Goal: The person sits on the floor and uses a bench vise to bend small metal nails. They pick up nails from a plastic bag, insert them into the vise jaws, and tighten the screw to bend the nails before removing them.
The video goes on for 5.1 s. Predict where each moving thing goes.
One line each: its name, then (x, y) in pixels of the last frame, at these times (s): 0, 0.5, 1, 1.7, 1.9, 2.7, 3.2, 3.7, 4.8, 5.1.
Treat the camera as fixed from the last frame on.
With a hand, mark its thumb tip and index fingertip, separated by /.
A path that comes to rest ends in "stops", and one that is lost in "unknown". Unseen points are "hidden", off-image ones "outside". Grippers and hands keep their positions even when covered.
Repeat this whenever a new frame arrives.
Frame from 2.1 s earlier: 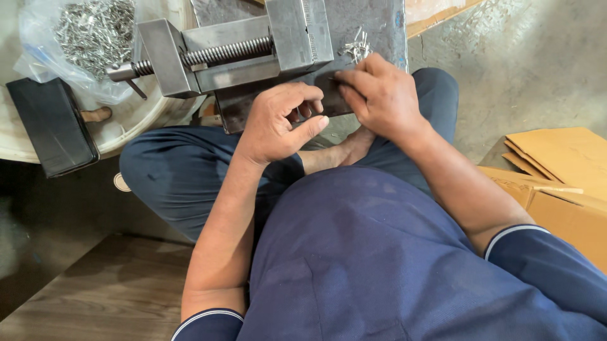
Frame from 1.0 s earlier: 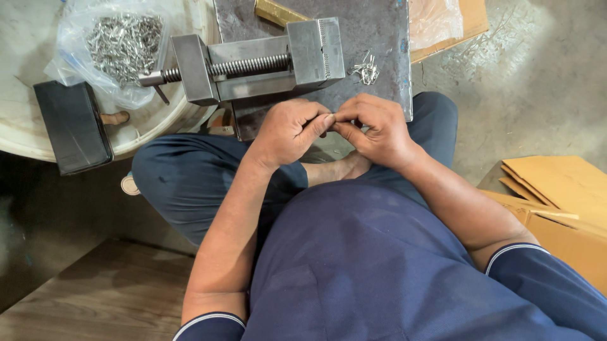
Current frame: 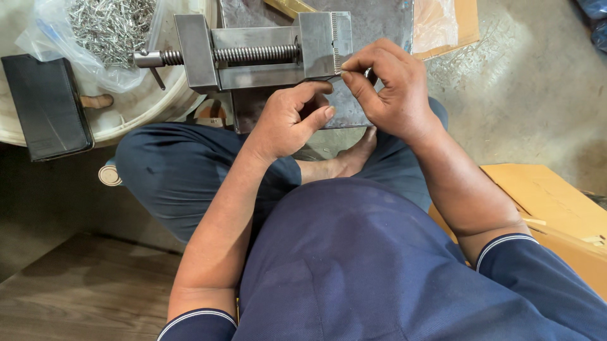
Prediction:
small metal nail: hidden hidden hidden hidden (366, 84) (337, 100) (343, 92) (337, 69) hidden hidden
right hand: (346, 73)/(350, 68) (344, 70)/(349, 64) (340, 72)/(341, 65) (385, 85)/(388, 77) (370, 93)/(374, 84) (348, 95)/(347, 100) (346, 93)/(354, 88) (346, 68)/(353, 63) (355, 99)/(358, 86) (355, 99)/(358, 87)

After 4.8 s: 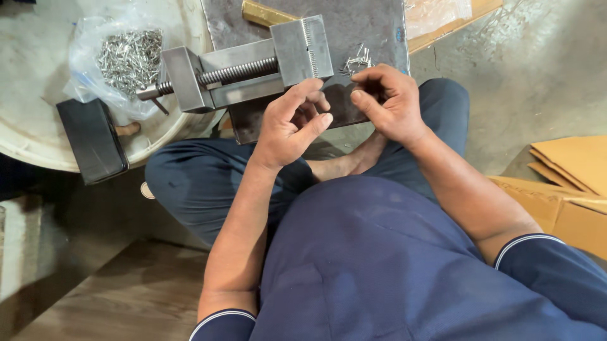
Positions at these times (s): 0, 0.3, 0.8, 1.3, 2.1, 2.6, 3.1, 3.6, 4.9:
steel bench vise: (247, 68) (247, 68) (247, 68) (259, 61) (253, 67) (232, 75) (223, 75) (234, 77) (267, 63)
brass bar: (267, 15) (267, 15) (267, 15) (267, 15) (267, 15) (267, 15) (267, 15) (267, 15) outside
left hand: (328, 120)/(322, 85) (328, 119)/(323, 85) (144, 106)/(155, 108) (108, 30)/(124, 27) (168, 121)/(141, 109) (133, 41)/(129, 65) (150, 55)/(151, 83) (159, 58)/(162, 79) (306, 92)/(287, 21)
right hand: (356, 95)/(358, 81) (355, 95)/(358, 82) (355, 96)/(357, 83) (363, 86)/(364, 74) (335, 13)/(327, 1) (228, 72)/(233, 27) (233, 72)/(251, 40) (248, 58)/(256, 29) outside

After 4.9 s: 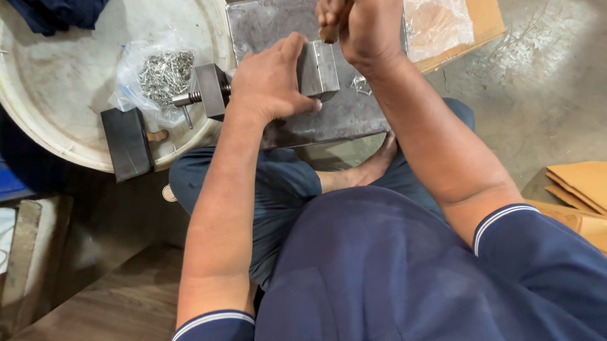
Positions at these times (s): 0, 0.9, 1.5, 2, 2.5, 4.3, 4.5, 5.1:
steel bench vise: (280, 81) (277, 82) (274, 80) (273, 80) (272, 80) (269, 83) (268, 81) (271, 71)
brass bar: (331, 28) (323, 34) (327, 50) hidden hidden (324, 20) (313, 26) (283, 41)
left hand: (314, 107)/(298, 46) (311, 110)/(299, 54) (313, 107)/(301, 50) (313, 107)/(300, 50) (312, 106)/(304, 46) (307, 108)/(296, 45) (311, 107)/(296, 41) (177, 90)/(165, 88)
right hand: outside/(335, 1) outside/(326, 29) (336, 0)/(340, 39) (338, 23)/(342, 62) (346, 39)/(346, 69) outside/(302, 2) unknown

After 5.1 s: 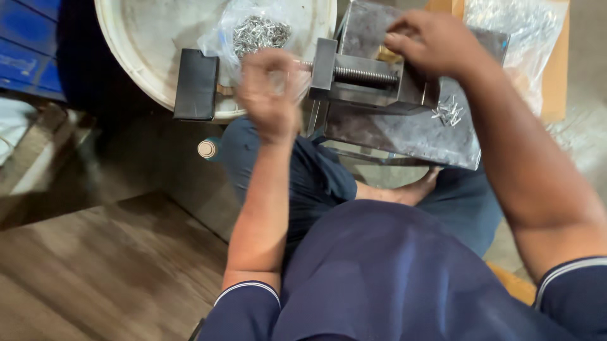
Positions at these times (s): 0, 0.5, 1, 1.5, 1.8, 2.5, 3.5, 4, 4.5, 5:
left hand: (298, 59)/(288, 53) (240, 12)/outside outside/(293, 14) (274, 62)/(280, 44) (262, 63)/(278, 68) (260, 98)/(268, 99) (377, 89)/(427, 118) (386, 89)/(426, 117) (406, 94)/(439, 111) (410, 101)/(439, 108)
right hand: (376, 44)/(381, 32) (384, 67)/(401, 52) (408, 58)/(420, 39) (437, 138)/(437, 123) (428, 141)/(427, 125) (429, 140)/(453, 106) (411, 132)/(449, 65) (421, 120)/(445, 59) (360, 83)/(369, 63) (359, 82)/(369, 69)

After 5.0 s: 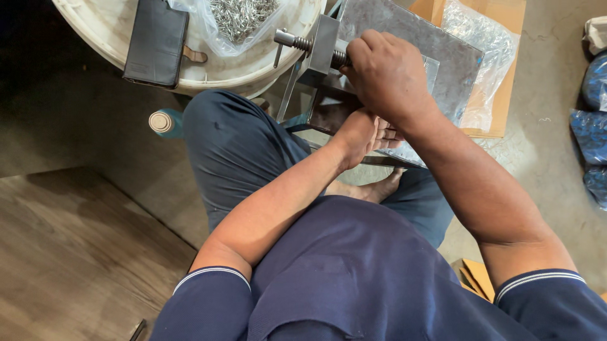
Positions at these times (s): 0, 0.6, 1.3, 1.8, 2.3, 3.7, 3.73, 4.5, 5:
steel bench vise: (353, 61) (353, 65) (367, 74) stops
bunch of bent nails: hidden hidden (416, 91) (387, 129) (388, 126) (372, 135) (372, 135) (344, 135) (356, 131)
left hand: (388, 100)/(413, 111) (383, 93)/(406, 113) (368, 88)/(398, 122) (369, 86)/(401, 122) (367, 87)/(399, 124) (376, 124)/(380, 133) (376, 124)/(379, 134) (348, 126)/(353, 134) (365, 113)/(360, 129)
right hand: (344, 72)/(357, 60) (348, 70)/(359, 45) (430, 105)/(430, 66) (422, 129)/(421, 95) (424, 138)/(434, 112) (401, 145)/(407, 123) (400, 145)/(407, 123) (372, 136)/(376, 124) (382, 136)/(383, 129)

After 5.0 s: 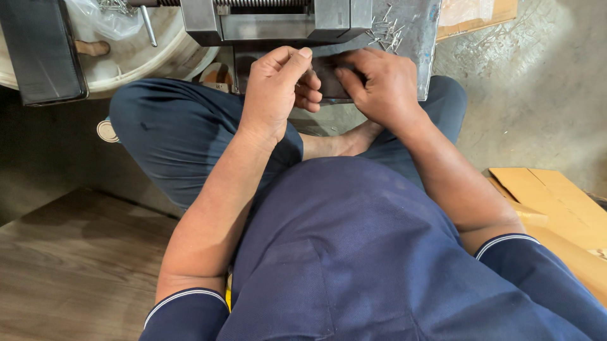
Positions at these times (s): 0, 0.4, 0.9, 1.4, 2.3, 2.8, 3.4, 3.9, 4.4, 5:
steel bench vise: (271, 9) (271, 9) (271, 9) (271, 9) (271, 9) (271, 9) (270, 0) stops
bunch of bent nails: (299, 78) (298, 77) (299, 78) (301, 74) (70, 8) hidden hidden hidden hidden hidden
left hand: (305, 49)/(307, 72) (303, 53)/(309, 67) (302, 54)/(310, 68) (297, 42)/(310, 63) outside outside outside outside (180, 65)/(174, 54) (349, 68)/(343, 67)
right hand: (341, 70)/(340, 61) (340, 68)/(345, 62) (341, 70)/(344, 66) (336, 68)/(340, 61) (365, 57)/(365, 50) (361, 55)/(363, 52) (344, 67)/(348, 65) (350, 82)/(353, 79) (410, 37)/(413, 25) (379, 27)/(387, 26)

